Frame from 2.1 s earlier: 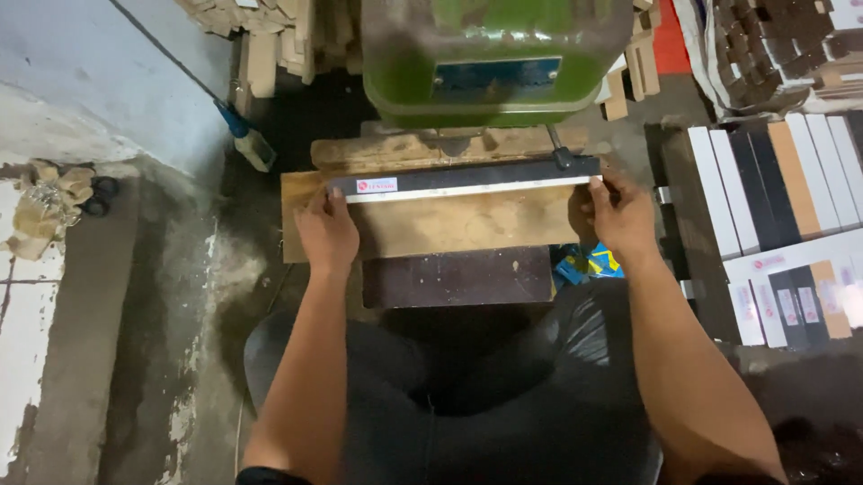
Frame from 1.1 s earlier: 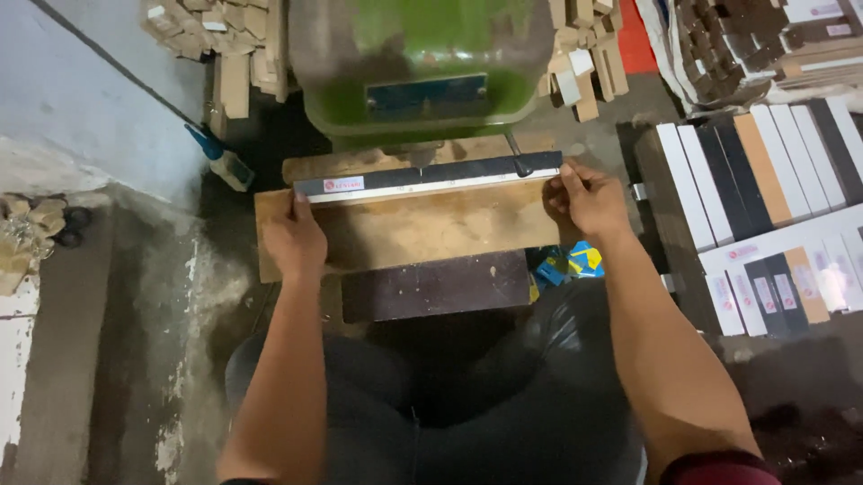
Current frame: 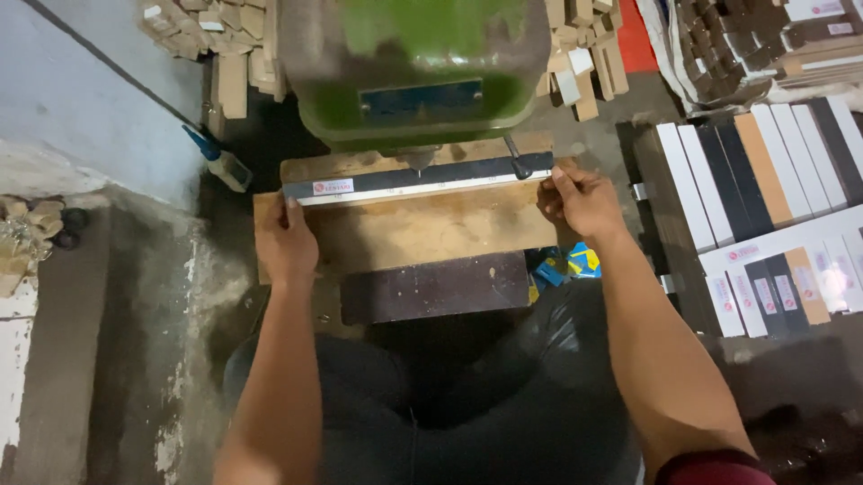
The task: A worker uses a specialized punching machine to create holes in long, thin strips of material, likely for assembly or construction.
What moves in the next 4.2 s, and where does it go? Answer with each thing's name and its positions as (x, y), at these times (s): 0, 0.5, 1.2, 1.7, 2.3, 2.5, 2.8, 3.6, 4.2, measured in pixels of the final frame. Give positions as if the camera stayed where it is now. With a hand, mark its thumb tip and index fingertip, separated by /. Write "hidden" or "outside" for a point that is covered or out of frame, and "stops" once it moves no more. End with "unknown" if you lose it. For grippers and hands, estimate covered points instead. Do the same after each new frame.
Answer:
machine feed lever with black knobs: (519, 163) (519, 163) (519, 163) (525, 156) (533, 166) (527, 166) (512, 167) (535, 134) (486, 147)
left hand: (291, 200)/(281, 191) (292, 209)/(281, 195) (293, 203)/(281, 191) (407, 201)/(397, 176) (401, 196)/(400, 183) (402, 194)/(400, 183) (387, 196)/(398, 181) (402, 192)/(396, 180) (386, 202)/(402, 179)
right hand: (560, 171)/(549, 178) (560, 173)/(551, 176) (554, 169)/(554, 174) (544, 152)/(530, 182) (511, 103)/(505, 108) (508, 63)/(499, 57) outside (541, 166)/(533, 134) (567, 66)/(569, 48)

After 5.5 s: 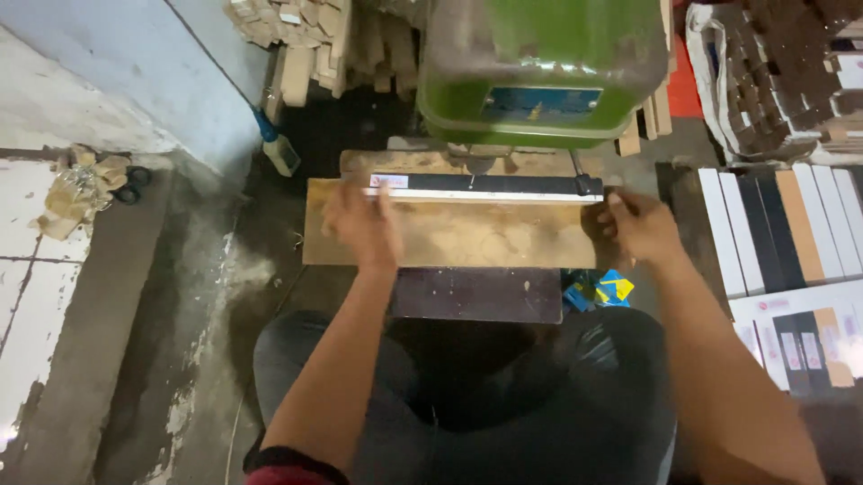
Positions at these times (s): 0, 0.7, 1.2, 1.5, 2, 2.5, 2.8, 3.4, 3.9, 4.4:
stack of long black-topped strips with a label: (472, 187) (526, 196) stops
machine feed lever with black knobs: (581, 178) (581, 178) (581, 178) (581, 178) (583, 184) (610, 172) (594, 171) (557, 169) (609, 157) (555, 164)
left hand: (382, 196)/(372, 180) (390, 198)/(398, 205) (400, 189)/(404, 193) (400, 190)/(408, 195) (403, 192)/(395, 183) (448, 212)/(453, 185) (446, 214)/(453, 184) (448, 220)/(453, 187) (451, 221)/(462, 192) (453, 221)/(461, 190)
right hand: (600, 200)/(602, 200) (659, 205)/(645, 212) (661, 203)/(651, 206) (659, 203)/(650, 205) (598, 186)/(588, 184) (561, 141)/(548, 153) (574, 81)/(563, 74) (645, 127)/(638, 96) (614, 184)/(612, 161) (647, 122)/(650, 101)

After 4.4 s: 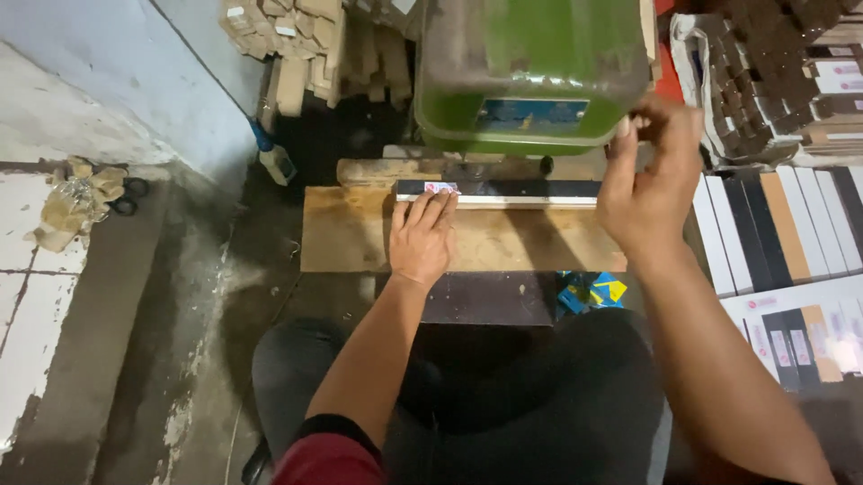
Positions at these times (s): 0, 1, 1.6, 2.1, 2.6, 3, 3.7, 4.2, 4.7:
stack of long black-topped strips with a label: (523, 193) (527, 193) (523, 193) (566, 200) (573, 196) stops
machine feed lever with black knobs: (546, 166) (588, 169) (569, 186) (569, 186) (569, 186) (569, 186) (575, 177) (582, 182) (601, 157)
left hand: (449, 223)/(456, 193) (451, 224)/(457, 195) (398, 198)/(399, 197) (439, 201)/(442, 204) (446, 193)/(451, 197) stops
right hand: (632, 124)/(634, 104) (576, 156)/(568, 159) (656, 201)/(646, 206) (693, 212)/(681, 219) (688, 206)/(682, 208) (674, 188)/(687, 179) (540, 114)/(533, 115) (607, 24)/(599, 16) (607, 173)/(606, 147)

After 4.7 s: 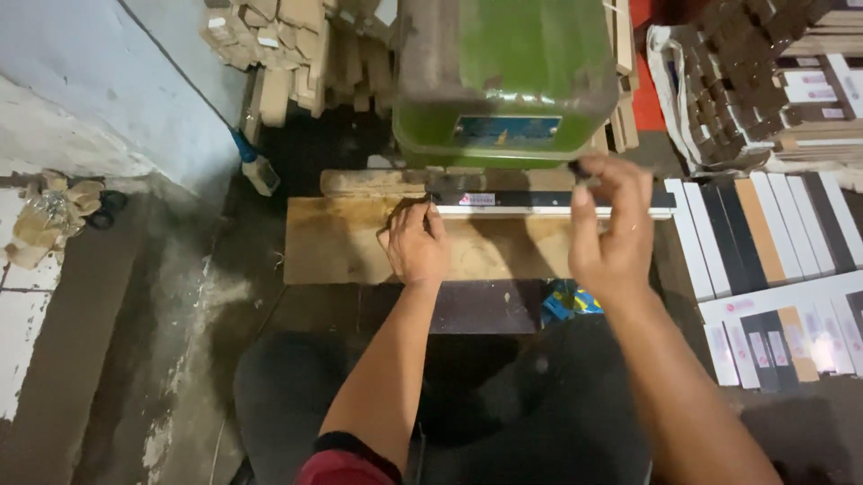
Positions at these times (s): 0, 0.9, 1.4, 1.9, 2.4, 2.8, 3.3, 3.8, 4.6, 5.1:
stack of long black-topped strips with a label: (553, 203) (553, 207) (555, 204) (554, 203) (555, 205) (536, 213) (404, 210) (391, 202) stops
machine feed lever with black knobs: (580, 170) (596, 149) (543, 199) (551, 187) (549, 195) (549, 195) (549, 195) (549, 195) (550, 191) (548, 187)
left hand: (432, 207)/(429, 213) (434, 205)/(430, 218) (432, 209)/(432, 218) (433, 208)/(433, 217) (435, 204)/(429, 211) (406, 215)/(408, 216) (272, 223)/(273, 223) (260, 210)/(262, 212) (435, 232)/(433, 203) (432, 236)/(432, 206)
right hand: (584, 187)/(583, 161) (595, 153)/(598, 135) (609, 56)/(602, 56) (565, 120)/(553, 121) (664, 198)/(676, 189) (659, 224)/(659, 217) (534, 218)/(532, 213) (520, 210)/(521, 202) (570, 193)/(559, 202) (519, 98)/(524, 85)

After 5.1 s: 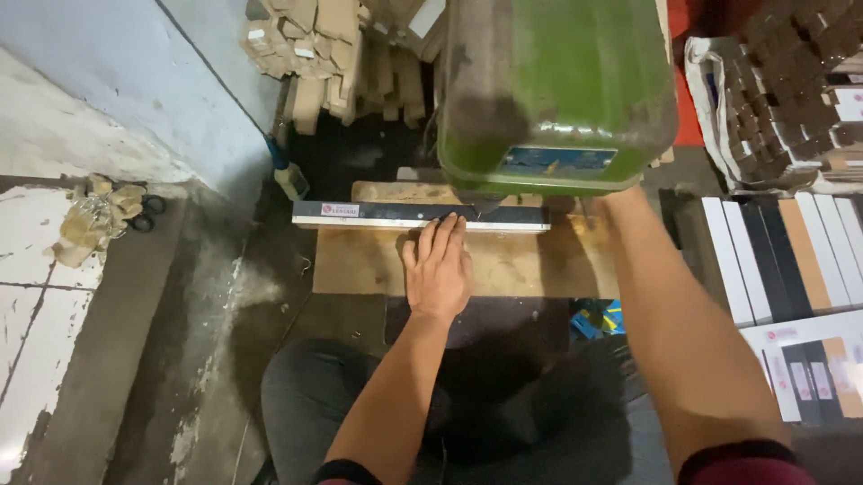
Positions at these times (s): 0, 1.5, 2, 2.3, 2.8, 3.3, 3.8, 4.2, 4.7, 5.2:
stack of long black-topped strips with a label: (421, 217) (421, 217) (424, 216) (423, 217) (424, 214) (423, 215) (371, 218) (370, 215) stops
machine feed lever with black knobs: (583, 206) (627, 188) (582, 220) (622, 194) (591, 209) (587, 214) (587, 214) (587, 214) (587, 214) (568, 203)
left hand: (460, 250)/(462, 220) (467, 252)/(470, 220) (471, 254)/(469, 218) (468, 252)/(470, 219) (463, 250)/(469, 219) (298, 212)/(287, 213) (248, 223)/(243, 221) (251, 219)/(236, 217) (466, 245)/(462, 217) (463, 250)/(464, 220)
right hand: (557, 115)/(562, 101) (631, 199)/(634, 183) (650, 95)/(656, 76) (642, 76)/(626, 96) (608, 221)/(590, 228) (545, 226)/(544, 231) (493, 226)/(485, 237) (493, 224)/(485, 234) (554, 222)/(542, 239) (563, 199)/(550, 215)

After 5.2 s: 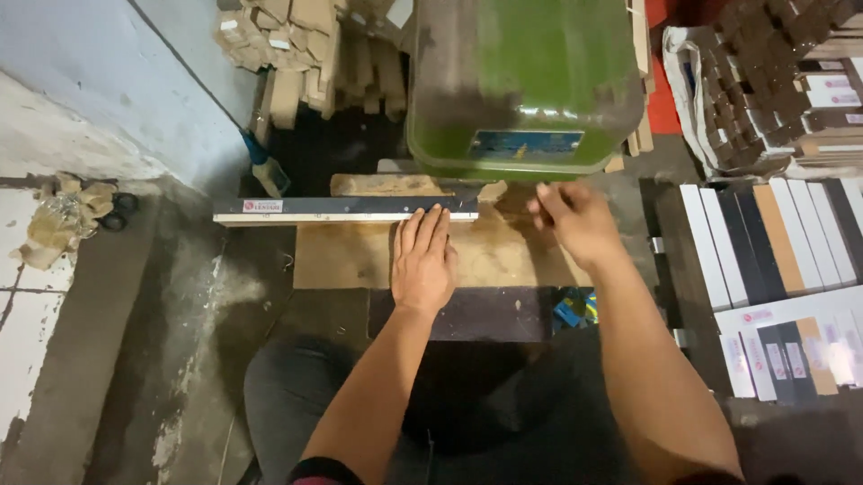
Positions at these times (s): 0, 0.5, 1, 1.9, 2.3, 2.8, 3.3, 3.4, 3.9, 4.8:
stack of long black-topped strips with a label: (345, 210) (345, 210) (347, 212) (348, 210) (351, 210) (350, 210) (349, 210) (349, 210) (370, 216) (542, 216)
machine feed lever with black knobs: (550, 193) (593, 188) (609, 167) (598, 172) (553, 204) (570, 184) (567, 200) stops
left hand: (447, 243)/(447, 212) (446, 245)/(446, 212) (447, 246)/(447, 211) (452, 248)/(451, 211) (453, 245)/(451, 210) (453, 245)/(453, 213) (430, 226)/(429, 200) (363, 201)/(359, 179) (275, 214)/(229, 217) (443, 228)/(436, 198)
right hand: (544, 189)/(532, 205) (575, 80)/(564, 62) (611, 201)/(609, 161) (606, 190)/(601, 173) (636, 111)/(638, 91) (564, 145)/(562, 159) (514, 223)/(508, 221) (495, 219)/(493, 217) (491, 228)/(490, 225) (659, 216)/(671, 216)

